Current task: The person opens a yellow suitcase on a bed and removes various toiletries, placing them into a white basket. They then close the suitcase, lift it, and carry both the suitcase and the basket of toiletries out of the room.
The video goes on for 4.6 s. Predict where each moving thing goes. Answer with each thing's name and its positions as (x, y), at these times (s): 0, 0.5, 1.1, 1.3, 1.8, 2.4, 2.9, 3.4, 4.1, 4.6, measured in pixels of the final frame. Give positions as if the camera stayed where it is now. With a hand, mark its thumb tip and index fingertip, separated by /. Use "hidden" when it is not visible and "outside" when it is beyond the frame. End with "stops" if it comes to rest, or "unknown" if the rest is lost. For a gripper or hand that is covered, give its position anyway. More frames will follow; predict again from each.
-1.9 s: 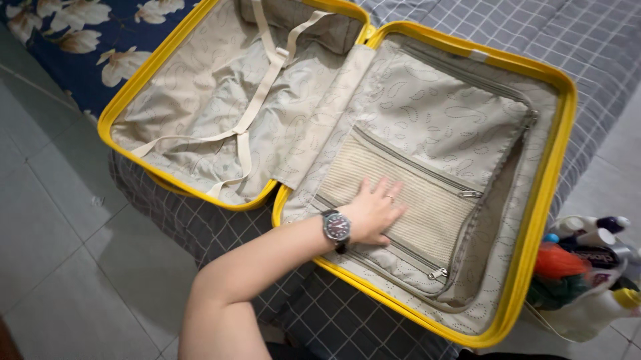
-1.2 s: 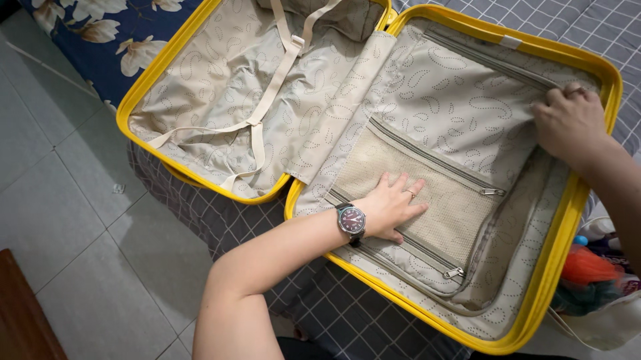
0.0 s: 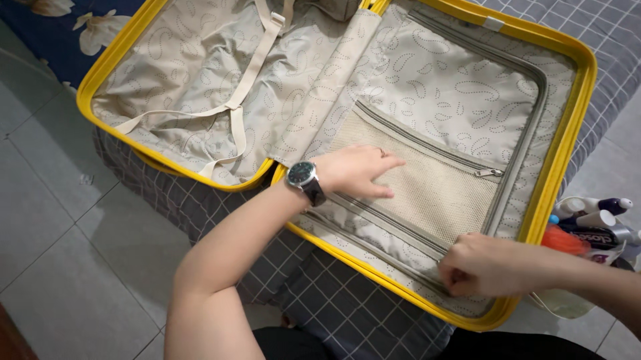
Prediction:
yellow hard-shell suitcase: (340, 125) (340, 125) (340, 125) (340, 125) (384, 108) (344, 115) (372, 98) (426, 77) (402, 84) (426, 87)
left hand: (393, 199)/(406, 158) (384, 199)/(396, 153) (310, 77)/(310, 43) (265, 77)/(252, 44) (162, 105)/(167, 101) (115, 99)/(42, 40) (139, 6)/outside (457, 224)/(503, 219) (395, 257)/(428, 255) (392, 282)/(423, 280)
right hand: (452, 290)/(452, 290) (441, 285)/(439, 282) (317, 201)/(318, 190) (299, 195)/(301, 186) (363, 160)/(346, 150) (608, 97)/(615, 114) (593, 100)/(552, 108) (547, 62)/(506, 58) (575, 4)/(539, 35) (614, 19)/(564, 41)

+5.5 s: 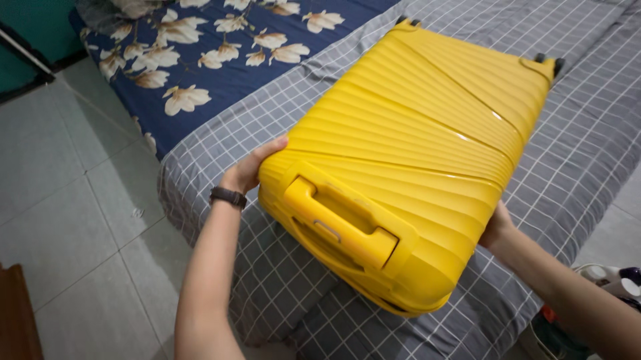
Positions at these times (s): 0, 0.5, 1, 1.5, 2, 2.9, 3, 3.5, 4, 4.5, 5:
yellow hard-shell suitcase: (406, 160) (492, 145) (401, 127) (386, 120) (393, 147) (372, 141) (372, 139) (351, 141) (370, 135) (379, 138) (379, 139)
left hand: (283, 139)/(301, 136) (330, 171)/(350, 163) (285, 97)/(321, 95) (276, 101)/(296, 76) (275, 164)/(288, 152) (272, 128)/(286, 123) (271, 127)/(285, 122) (250, 122)/(256, 132) (264, 144)/(280, 144) (275, 145)/(287, 144) (273, 147)/(278, 150)
right hand: (478, 185)/(458, 188) (626, 118)/(598, 88) (483, 71)/(511, 28) (410, 240)/(446, 141) (368, 216)/(341, 134) (406, 241)/(393, 184) (406, 236)/(394, 184) (463, 255)/(493, 178) (463, 245)/(461, 168) (490, 173)/(479, 162) (513, 190)/(510, 188)

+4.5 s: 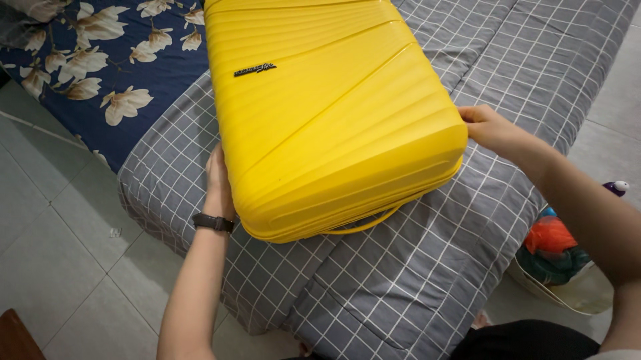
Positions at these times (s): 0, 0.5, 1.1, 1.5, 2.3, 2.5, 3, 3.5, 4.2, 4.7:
yellow hard-shell suitcase: (330, 110) (329, 112) (331, 113) (334, 109) (342, 111) (337, 114) (326, 121) (324, 100) (327, 96) (320, 107)
left hand: (221, 139)/(237, 134) (219, 142)/(229, 143) (221, 142)/(226, 145) (223, 141)/(229, 144) (224, 149)/(224, 147) (217, 150)/(206, 141) (287, 268)/(248, 255) (289, 245)/(279, 253) (281, 253)/(268, 248) (280, 266)/(276, 265)
right hand: (449, 126)/(438, 116) (472, 140)/(469, 138) (448, 217)/(450, 212) (385, 239)/(392, 236) (289, 272)/(300, 263) (297, 275)/(304, 265) (317, 265)/(286, 256) (263, 227)/(231, 208) (257, 231)/(239, 207) (268, 241)/(254, 217)

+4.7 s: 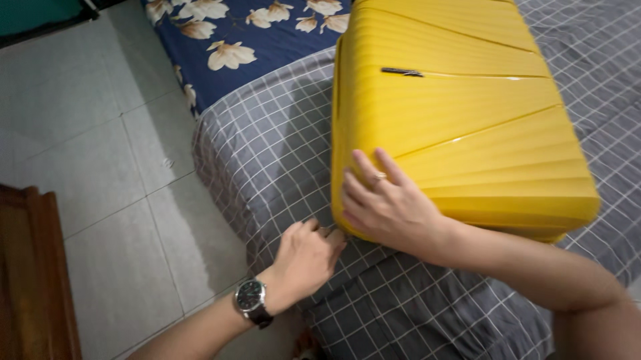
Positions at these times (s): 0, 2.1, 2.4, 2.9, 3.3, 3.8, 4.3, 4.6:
yellow hard-shell suitcase: (456, 120) (452, 133) (442, 132) (447, 130) (455, 152) (480, 193) (509, 193) (526, 182)
left hand: (340, 246)/(335, 244) (364, 183)/(348, 184) (361, 186)/(346, 185) (361, 195)/(350, 192) (368, 225)/(351, 216) (365, 162)/(346, 164) (362, 130)/(371, 124) (350, 126)/(363, 118)

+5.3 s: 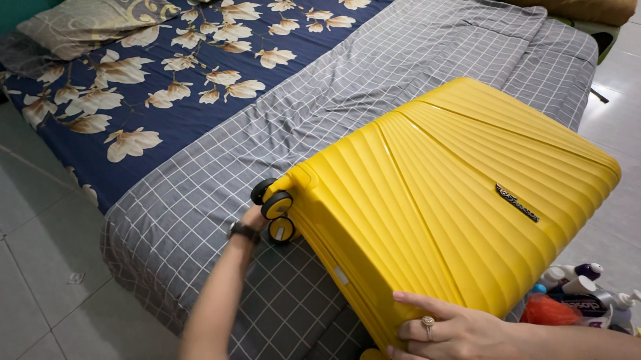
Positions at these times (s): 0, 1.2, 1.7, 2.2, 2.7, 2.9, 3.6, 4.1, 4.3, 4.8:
yellow hard-shell suitcase: (446, 205) (459, 205) (448, 205) (411, 202) (415, 198) (399, 197) (303, 180) (323, 182) (326, 195) (323, 174)
left hand: (289, 191)/(296, 186) (307, 180)/(310, 172) (301, 169)/(314, 162) (271, 171)/(290, 180) (321, 191)/(292, 163) (294, 165)/(280, 139) (281, 140)/(272, 120) (297, 152)/(290, 129) (287, 157)/(282, 134) (155, 128)/(144, 120)
right hand: (418, 357)/(391, 352) (411, 352)/(388, 352) (420, 356)/(400, 348) (597, 132)/(598, 131) (585, 164)/(559, 171) (576, 184)/(552, 189) (462, 234)/(443, 229) (444, 214)/(432, 221) (447, 222)/(435, 238) (453, 187)/(434, 191)

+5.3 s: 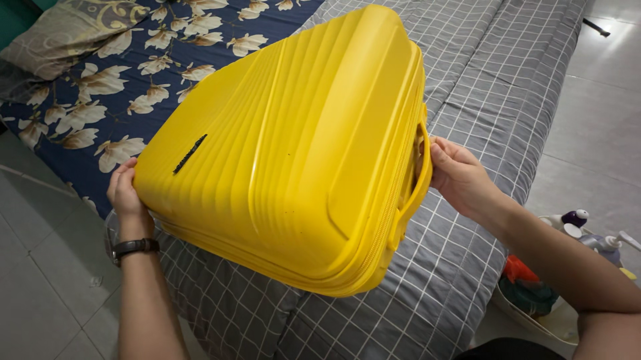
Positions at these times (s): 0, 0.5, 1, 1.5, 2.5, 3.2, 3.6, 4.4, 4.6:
yellow hard-shell suitcase: (290, 155) (305, 183) (318, 179) (308, 188) (331, 182) (272, 154) (267, 147) (321, 143) (317, 144)
white basket of toiletries: (556, 280) (556, 280) (556, 280) (556, 280) (556, 280) (556, 280) (556, 280) (499, 273) (495, 278)
left hand: (130, 169)/(136, 159) (397, 254)/(391, 202) (427, 282)/(427, 237) (430, 276)/(428, 231) (422, 270)/(425, 222) (392, 219)/(383, 178) (596, 150)/(556, 188) (528, 221)/(493, 217) (536, 229)/(496, 223)
right hand: (437, 143)/(415, 151) (453, 186)/(431, 184) (438, 202)/(422, 200) (439, 257)/(442, 216) (440, 221)/(421, 212) (633, 194)/(582, 186) (579, 173)/(544, 162) (520, 309)/(513, 303) (513, 298)/(506, 299)

